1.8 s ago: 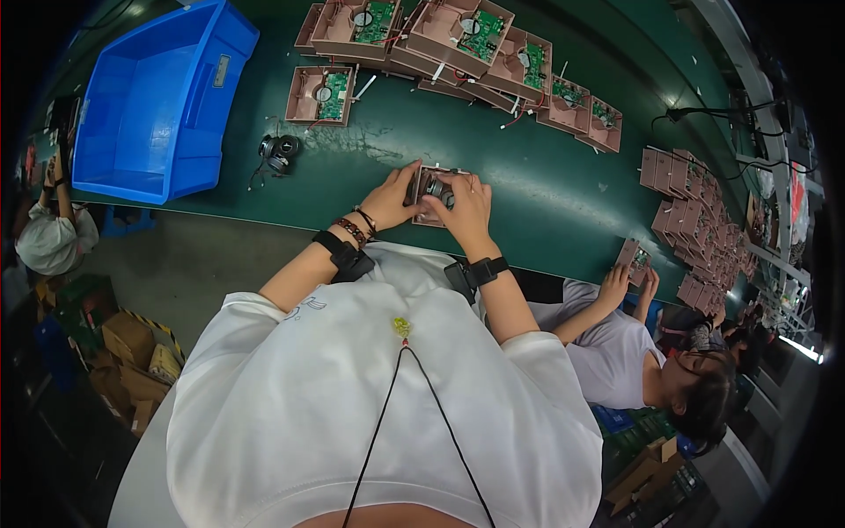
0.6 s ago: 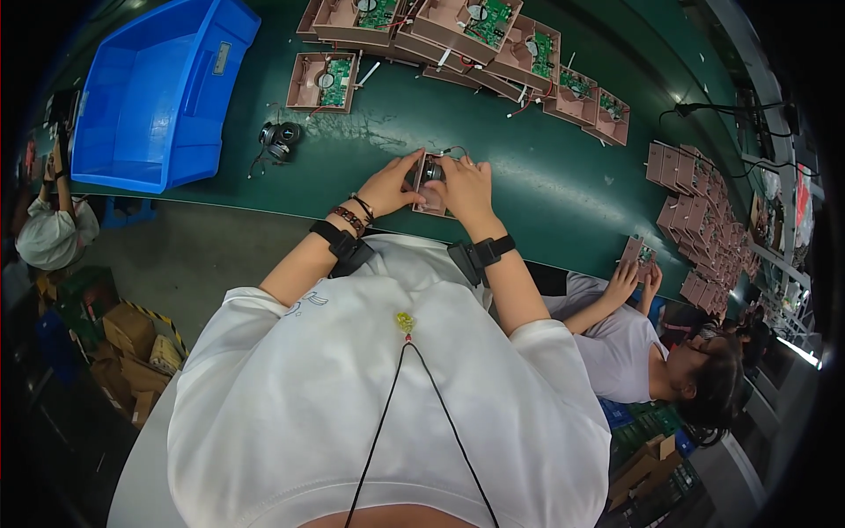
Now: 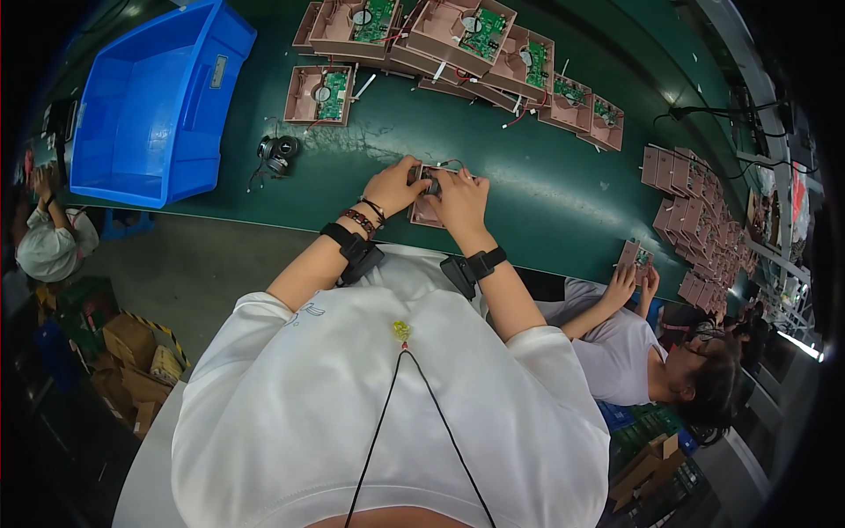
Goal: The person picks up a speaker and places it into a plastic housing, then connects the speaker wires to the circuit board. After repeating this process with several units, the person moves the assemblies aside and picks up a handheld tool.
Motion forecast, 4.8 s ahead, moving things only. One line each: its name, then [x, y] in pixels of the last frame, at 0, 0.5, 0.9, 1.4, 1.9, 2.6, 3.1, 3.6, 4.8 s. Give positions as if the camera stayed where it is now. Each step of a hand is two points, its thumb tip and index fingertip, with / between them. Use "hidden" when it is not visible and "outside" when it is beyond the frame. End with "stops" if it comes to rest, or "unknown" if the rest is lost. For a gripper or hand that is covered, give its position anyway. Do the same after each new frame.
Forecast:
left hand: [428, 184]/[416, 163] [426, 183]/[414, 166] [451, 171]/[454, 154] [450, 165]/[447, 162] [444, 169]/[443, 167] [416, 193]/[411, 172] [414, 198]/[407, 180] stops
right hand: [431, 197]/[436, 176] [436, 197]/[443, 184] [467, 191]/[479, 182] [459, 180]/[467, 169] [455, 179]/[458, 172] [459, 182]/[466, 179] [455, 184]/[461, 181] [453, 184]/[461, 181] [453, 179]/[458, 171]

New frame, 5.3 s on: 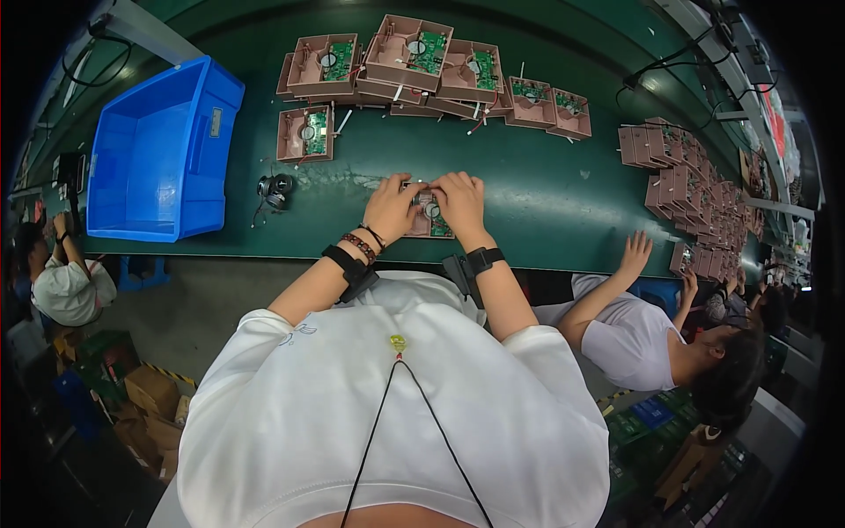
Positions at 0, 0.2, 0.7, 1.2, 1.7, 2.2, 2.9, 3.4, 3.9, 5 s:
pink plastic housing with circuit board: [428, 211] [430, 211] [427, 209] [492, 191] [622, 239] stops
pink plastic housing with circuit board: [305, 135] [305, 135] [305, 135] [305, 135] [305, 135] [305, 135] [392, 214] [396, 213] [410, 218] [422, 230]
round black speaker with wires: [275, 199] [275, 199] [275, 199] [274, 197] [273, 196] [244, 208] [355, 201] [419, 229] [472, 237] [425, 222]
left hand: [414, 207]/[423, 183] [411, 214]/[424, 191] [404, 214]/[419, 191] [287, 188]/[276, 180] [284, 191]/[267, 193] [240, 200]/[248, 194] [355, 206]/[361, 196] [404, 223]/[400, 217] [380, 213]/[377, 204] [420, 222]/[423, 212]
right hand: [435, 192]/[438, 188] [441, 194]/[443, 192] [433, 201]/[435, 194] [474, 213]/[474, 191] [453, 140]/[468, 117] [337, 164]/[336, 149] [417, 239]/[416, 230] [417, 236]/[428, 206] [482, 225]/[476, 224] [425, 234]/[438, 203]

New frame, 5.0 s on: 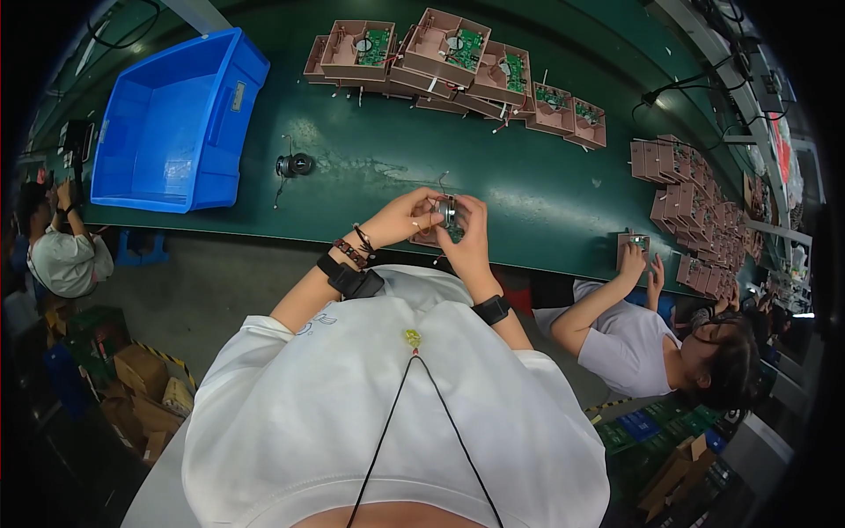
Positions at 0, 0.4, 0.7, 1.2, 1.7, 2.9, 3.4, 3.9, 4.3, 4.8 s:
round black speaker with wires: [448, 213] [440, 223] [434, 219] [451, 209] [439, 215] [432, 211] stops
left hand: [439, 213]/[442, 203] [434, 196]/[435, 204] [431, 189]/[431, 198] [443, 201]/[444, 207] [436, 208]/[446, 198] [427, 186]/[431, 179] [422, 238]/[412, 206] [420, 240]/[409, 216] [421, 229]/[410, 207] [423, 211]/[418, 194]
right hand: [442, 226]/[458, 196] [444, 237]/[446, 205] [443, 230]/[450, 204] [447, 221]/[456, 216] [440, 229]/[451, 190] [426, 224]/[437, 200] stops

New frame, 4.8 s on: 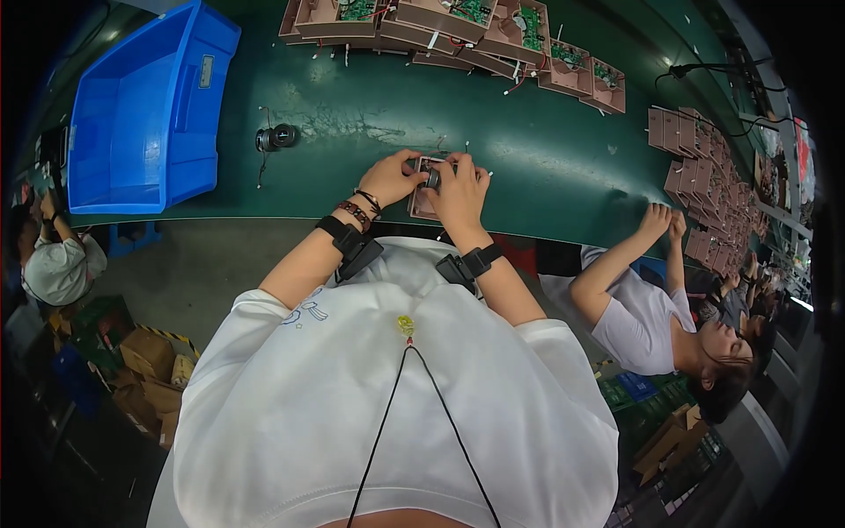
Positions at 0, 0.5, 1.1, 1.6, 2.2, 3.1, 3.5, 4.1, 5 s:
left hand: [424, 177]/[418, 158] [422, 177]/[414, 158] [441, 158]/[442, 145] [449, 179]/[447, 173] [452, 175]/[450, 168] [445, 196]/[449, 191] [422, 183]/[419, 179] [443, 175]/[443, 174] [452, 164]/[451, 149]
right hand: [429, 191]/[437, 168] [430, 190]/[436, 168] [468, 152]/[470, 141] [459, 171]/[461, 167] [455, 179]/[457, 173] [462, 142]/[462, 137] [444, 179]/[443, 179] [445, 187]/[443, 185] [464, 151]/[467, 142]

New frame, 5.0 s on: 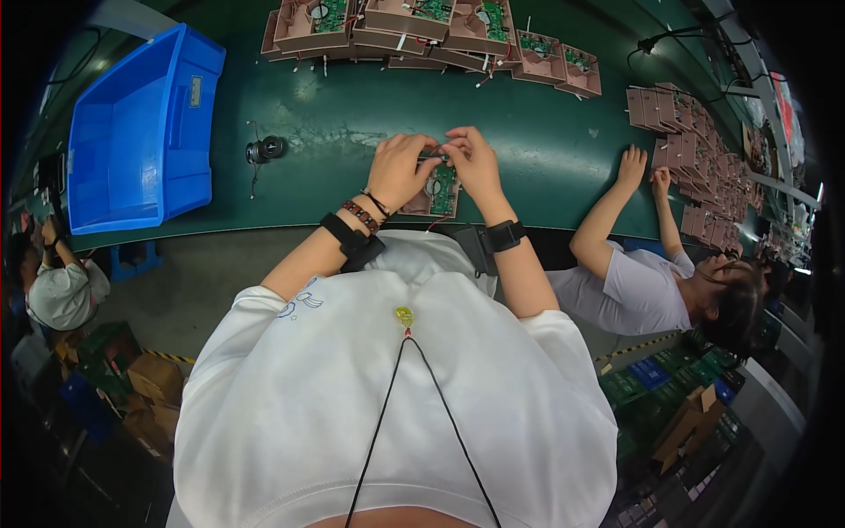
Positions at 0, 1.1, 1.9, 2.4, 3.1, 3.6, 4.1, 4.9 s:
left hand: [434, 160]/[431, 145] [422, 162]/[414, 152] [410, 188]/[396, 155] [411, 189]/[398, 161] [411, 191]/[399, 167] [412, 171]/[407, 145] [418, 158]/[420, 151] [424, 166]/[425, 163]
right hand: [445, 146]/[447, 138] [448, 168]/[450, 167] [442, 172]/[447, 167] stops

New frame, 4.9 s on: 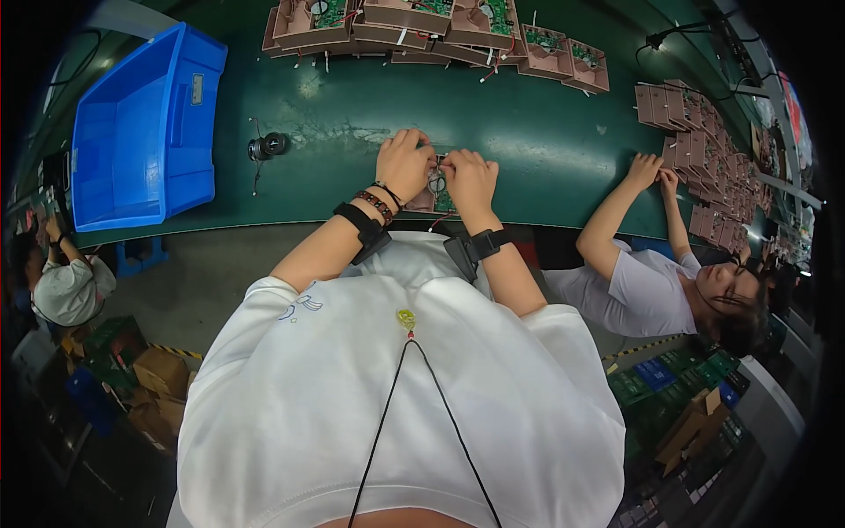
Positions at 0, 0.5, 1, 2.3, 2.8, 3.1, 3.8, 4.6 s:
pink plastic housing with circuit board: [430, 185] [459, 176] [589, 149] stops
pink plastic housing with circuit board: [407, 9] [407, 9] [513, 4] [405, 147] [427, 166] [418, 175] [428, 164] [428, 164]
round black speaker with wires: [276, 144] [276, 147] [270, 152] [291, 159] [356, 151] [368, 166] [406, 181] [413, 182]
left hand: [428, 165]/[430, 161] [279, 147]/[265, 133] [267, 152]/[261, 134] [289, 153]/[286, 146] [362, 157]/[350, 142] [380, 175]/[370, 152] [402, 195]/[400, 158] [410, 197]/[406, 167]
right hand: [446, 168]/[449, 166] [423, 206]/[417, 178] [493, 42]/[520, 19] [438, 158]/[446, 135] [447, 184]/[460, 176] [441, 186]/[452, 172] [408, 198]/[412, 161] [417, 201]/[416, 168]

